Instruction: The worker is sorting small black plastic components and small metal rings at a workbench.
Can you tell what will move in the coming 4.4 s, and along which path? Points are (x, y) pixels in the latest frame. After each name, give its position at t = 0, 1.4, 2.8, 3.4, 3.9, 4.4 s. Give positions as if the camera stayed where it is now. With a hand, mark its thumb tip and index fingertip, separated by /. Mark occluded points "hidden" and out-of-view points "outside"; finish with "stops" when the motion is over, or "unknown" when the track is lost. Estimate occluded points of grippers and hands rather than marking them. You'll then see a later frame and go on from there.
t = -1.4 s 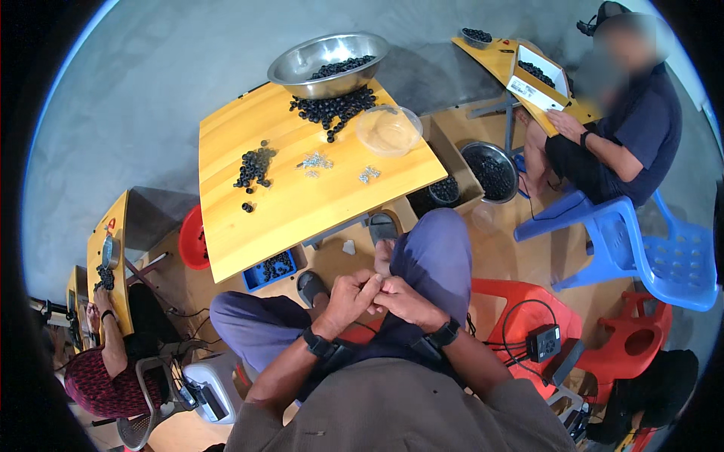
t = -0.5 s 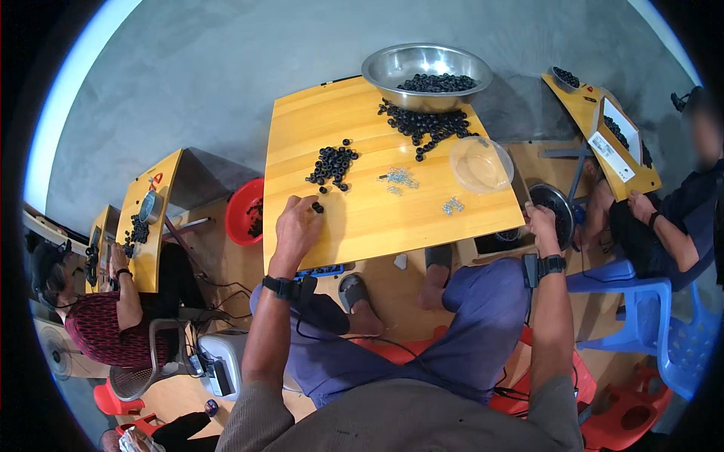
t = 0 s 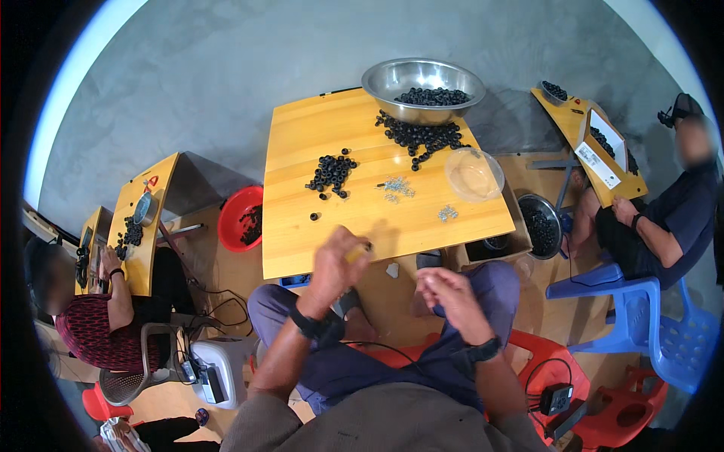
small black plastic cap: (368, 246) (464, 274) hidden (496, 273) (492, 273) (457, 273)
left hand: (363, 257)/(361, 244) (393, 241)/(393, 240) (453, 303)/(466, 280) (330, 222)/(330, 221) (303, 195)/(303, 190) (402, 267)/(407, 261)
right hand: (431, 276)/(420, 274) (464, 275)/(452, 277) (467, 277)/(455, 271) (498, 277)/(489, 284) (498, 279)/(488, 286) (464, 279)/(451, 280)

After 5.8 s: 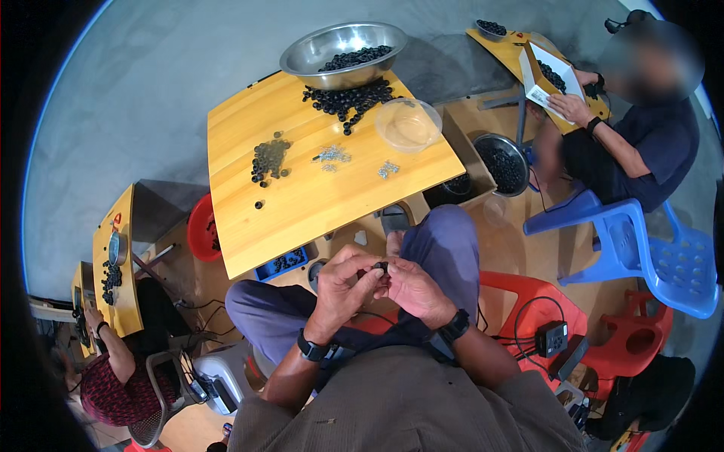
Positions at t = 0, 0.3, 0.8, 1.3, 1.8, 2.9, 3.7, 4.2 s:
small black plastic cap: (259, 205) (259, 205) (259, 205) (259, 205) (259, 205) (259, 205) (285, 217) (352, 272)
left hand: (378, 274)/(380, 264) (380, 276)/(381, 265) (381, 284)/(382, 273) (389, 268)/(388, 276) (397, 267)/(395, 277) (321, 272)/(323, 274) (287, 224)/(283, 219) (358, 282)/(354, 266)
right hand: (393, 267)/(377, 267) (391, 267)/(376, 269) (387, 273)/(379, 282) (382, 280)/(380, 292) (387, 283)/(388, 293) (484, 170)/(479, 172) (408, 230)/(396, 231) (363, 265)/(355, 272)

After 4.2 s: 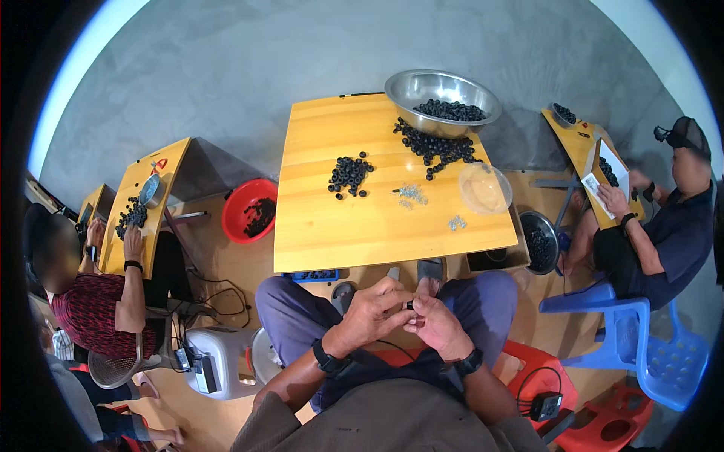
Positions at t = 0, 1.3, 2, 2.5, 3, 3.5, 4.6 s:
small black plastic cap: (409, 305) (503, 277) (491, 275) (503, 277) (502, 277) (482, 273) (449, 291)
small black plastic disc: hidden hidden (335, 228) hidden hidden hidden (385, 222)
left hand: (410, 316)/(412, 300) (345, 210)/(344, 207) (338, 232)/(337, 227) (367, 226)/(366, 222) (384, 198)/(384, 198) (389, 210)/(389, 209) (443, 294)/(446, 289)
right hand: (416, 302)/(407, 306) (509, 281)/(496, 283) (498, 279)/(487, 280) (508, 282)/(494, 281) (506, 283)/(493, 285) (482, 277)/(470, 275) (449, 290)/(442, 293)

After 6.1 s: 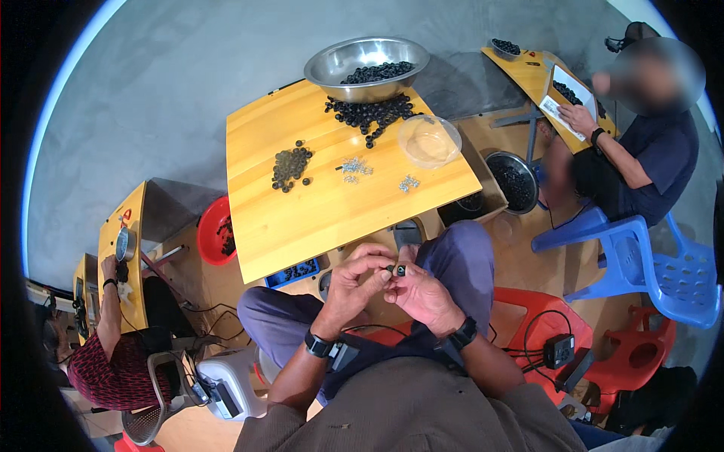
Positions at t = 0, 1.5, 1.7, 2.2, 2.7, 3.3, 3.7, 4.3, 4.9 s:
small black plastic cap: (400, 270) (393, 282) (393, 281) (392, 279) (392, 277) (396, 278) (393, 283) hidden hidden
left hand: (387, 277)/(390, 268) (395, 289)/(396, 275) (402, 278)/(399, 272) (391, 274)/(394, 285) (405, 275)/(407, 269) (401, 286)/(405, 272) (397, 289)/(400, 278) (397, 275)/(400, 278) (401, 273)/(398, 284)
right hand: (409, 270)/(395, 271) (399, 281)/(387, 283) (397, 283)/(389, 289) (383, 290)/(381, 298) (395, 282)/(386, 285) (407, 272)/(392, 282) (401, 281)/(391, 289) (387, 289)/(381, 294) (389, 295)/(385, 297)

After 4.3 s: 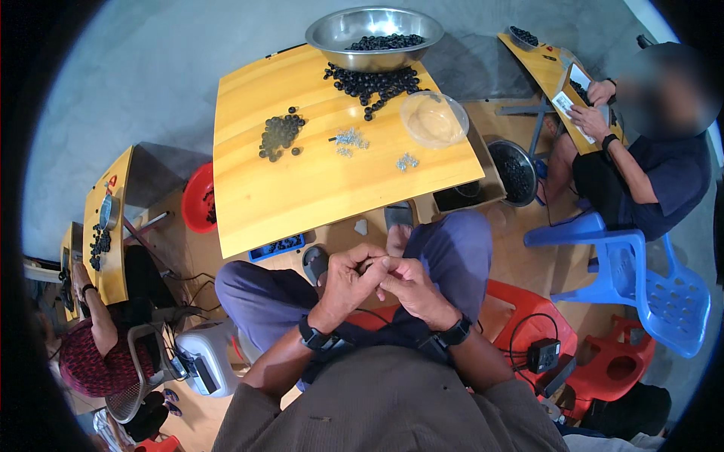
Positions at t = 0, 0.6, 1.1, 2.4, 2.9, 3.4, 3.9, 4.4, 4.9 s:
small black plastic cap: hidden hidden hidden (389, 256) (385, 269) (381, 276) stops
left hand: (384, 262)/(387, 265) (389, 260)/(385, 270) (382, 258)/(391, 268) (387, 263)/(391, 253) (383, 281)/(386, 265) (377, 286)/(381, 273) (376, 286)/(376, 276) (370, 289)/(370, 279) (373, 292)/(374, 280)
right hand: (372, 275)/(366, 280) (374, 282)/(369, 283) (369, 282)/(366, 284) (395, 255)/(383, 265) (395, 269)/(374, 272) (387, 273)/(374, 274) (385, 279)/(372, 282) (379, 284)/(367, 277) (381, 286)/(367, 281)

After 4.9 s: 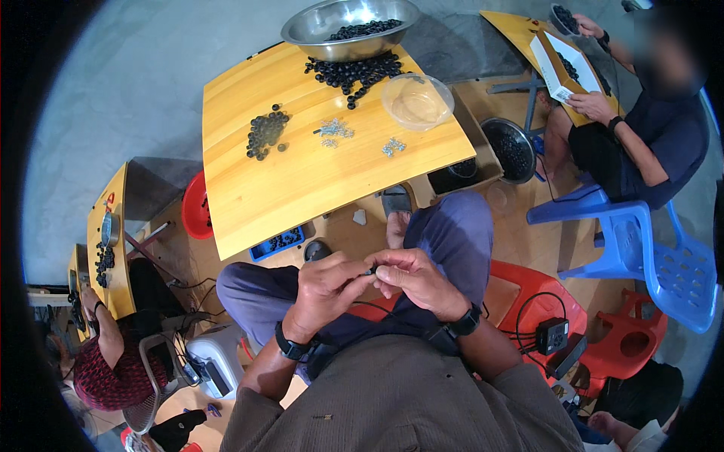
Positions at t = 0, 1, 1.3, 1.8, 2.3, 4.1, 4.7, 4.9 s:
left hand: (368, 281)/(367, 269) (374, 265)/(378, 264) (372, 268)/(372, 263) (386, 283)/(383, 260) (378, 283)/(379, 270) (323, 270)/(326, 269) (276, 186)/(273, 182) (283, 152)/(279, 147)
right hand: (376, 274)/(362, 271) (362, 281)/(361, 289) (360, 293)/(360, 297) (392, 264)/(367, 271) (386, 272)/(364, 275) (495, 175)/(489, 173) (486, 173)/(471, 167) (458, 207)/(438, 199)

